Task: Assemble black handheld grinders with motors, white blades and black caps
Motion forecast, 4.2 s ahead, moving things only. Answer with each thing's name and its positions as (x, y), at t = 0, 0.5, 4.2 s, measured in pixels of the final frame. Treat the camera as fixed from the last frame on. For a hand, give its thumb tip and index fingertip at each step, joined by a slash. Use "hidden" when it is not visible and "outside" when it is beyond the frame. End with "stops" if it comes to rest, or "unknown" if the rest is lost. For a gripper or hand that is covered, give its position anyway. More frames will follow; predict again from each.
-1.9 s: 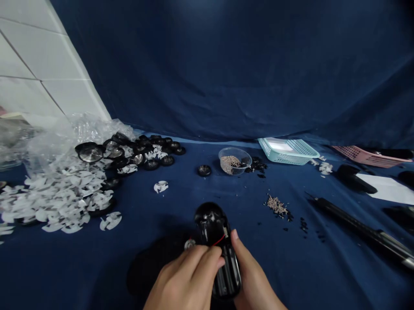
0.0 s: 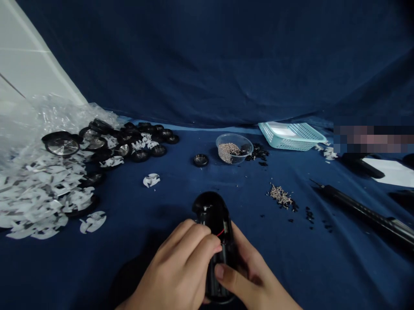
left hand: (203, 248)/(224, 255) (200, 249)/(220, 251) (203, 247)/(214, 261)
right hand: (216, 268)/(220, 218) (213, 265)/(218, 213) (224, 239)/(219, 217)

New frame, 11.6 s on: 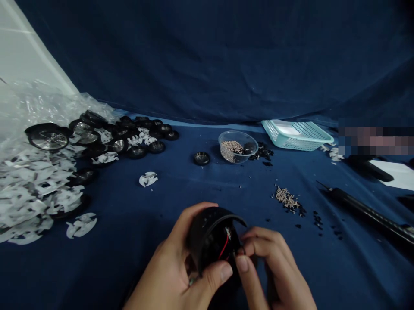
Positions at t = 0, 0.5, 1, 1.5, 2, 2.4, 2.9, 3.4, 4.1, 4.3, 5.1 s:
black grinder housing with wiring: (219, 255) (218, 254) (218, 257) (214, 251) (211, 259) (208, 253) (208, 240) (202, 239) (204, 234) stops
left hand: (224, 254)/(220, 212) (234, 260)/(221, 207) (236, 260)/(220, 207) (232, 258)/(220, 202) (224, 258)/(218, 210) (219, 248)/(215, 211) (222, 237)/(213, 196) (217, 226)/(209, 192) (210, 222)/(191, 183) (210, 223)/(193, 184) (211, 231)/(200, 185)
right hand: (243, 253)/(238, 257) (240, 257)/(237, 263) (244, 255)/(236, 260) (243, 256)/(228, 247) (238, 253)/(227, 248) (236, 242)/(224, 237) (238, 226)/(226, 225) (234, 238)/(232, 223) (236, 231)/(222, 231) (232, 236)/(217, 227) (232, 239)/(220, 237)

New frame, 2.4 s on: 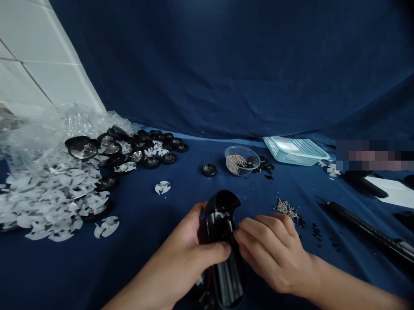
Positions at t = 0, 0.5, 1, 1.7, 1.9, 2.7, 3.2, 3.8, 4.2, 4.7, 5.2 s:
black grinder housing with wiring: (224, 248) (224, 237) (220, 236) (221, 233) (221, 233) (222, 235) (221, 236) (223, 239) stops
left hand: (234, 243)/(228, 215) (237, 233)/(226, 202) (232, 225)/(224, 199) (226, 223)/(207, 191) (226, 224)/(209, 192) (226, 230)/(214, 193) (226, 230)/(219, 195) (226, 234)/(221, 199) (224, 234)/(223, 203) (225, 237)/(225, 207) (228, 235)/(236, 207)
right hand: (247, 240)/(237, 236) (247, 228)/(238, 226) (245, 238)/(244, 223) (246, 231)/(236, 230) (243, 235)/(232, 226) (243, 239)/(232, 238) (240, 242)/(235, 242) (247, 246)/(235, 241) (240, 242)/(234, 241) (238, 243)/(233, 243) (245, 237)/(236, 241)

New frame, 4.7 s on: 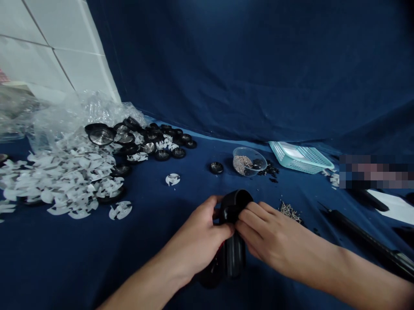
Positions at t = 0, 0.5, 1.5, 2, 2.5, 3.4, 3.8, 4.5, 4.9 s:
black grinder housing with wiring: (233, 232) (231, 232) (232, 211) (236, 206) (241, 194) (245, 195) (244, 194) (238, 198) (233, 206)
left hand: (237, 226)/(236, 200) (240, 224)/(246, 201) (234, 211)/(234, 185) (235, 212)/(234, 188) (233, 204)/(230, 183) (234, 203)/(226, 179) (231, 197)/(231, 177) (224, 191)/(211, 174) (220, 195)/(217, 189)
right hand: (247, 234)/(241, 234) (253, 229)/(244, 233) (249, 235)/(236, 224) (253, 237)/(235, 227) (250, 220)/(258, 201) (246, 209)/(241, 213) (246, 201)/(244, 211) (244, 196)/(243, 210) (237, 200)/(238, 206)

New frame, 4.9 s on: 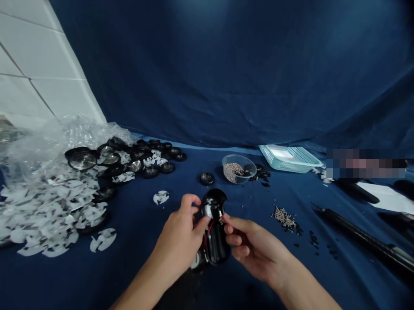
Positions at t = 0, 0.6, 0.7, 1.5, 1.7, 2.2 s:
black grinder housing with wiring: (215, 227) (229, 234) (231, 234) (230, 239) stops
left hand: (207, 212)/(204, 206) (225, 224)/(226, 228) (224, 224)/(225, 229) (218, 221)/(223, 234) (219, 222)/(223, 236) (223, 227)/(230, 240)
right hand: (225, 216)/(228, 222) (231, 223)/(237, 228) (232, 223)/(236, 229) (225, 225)/(224, 228) (226, 225)/(227, 230) (237, 236)/(233, 237)

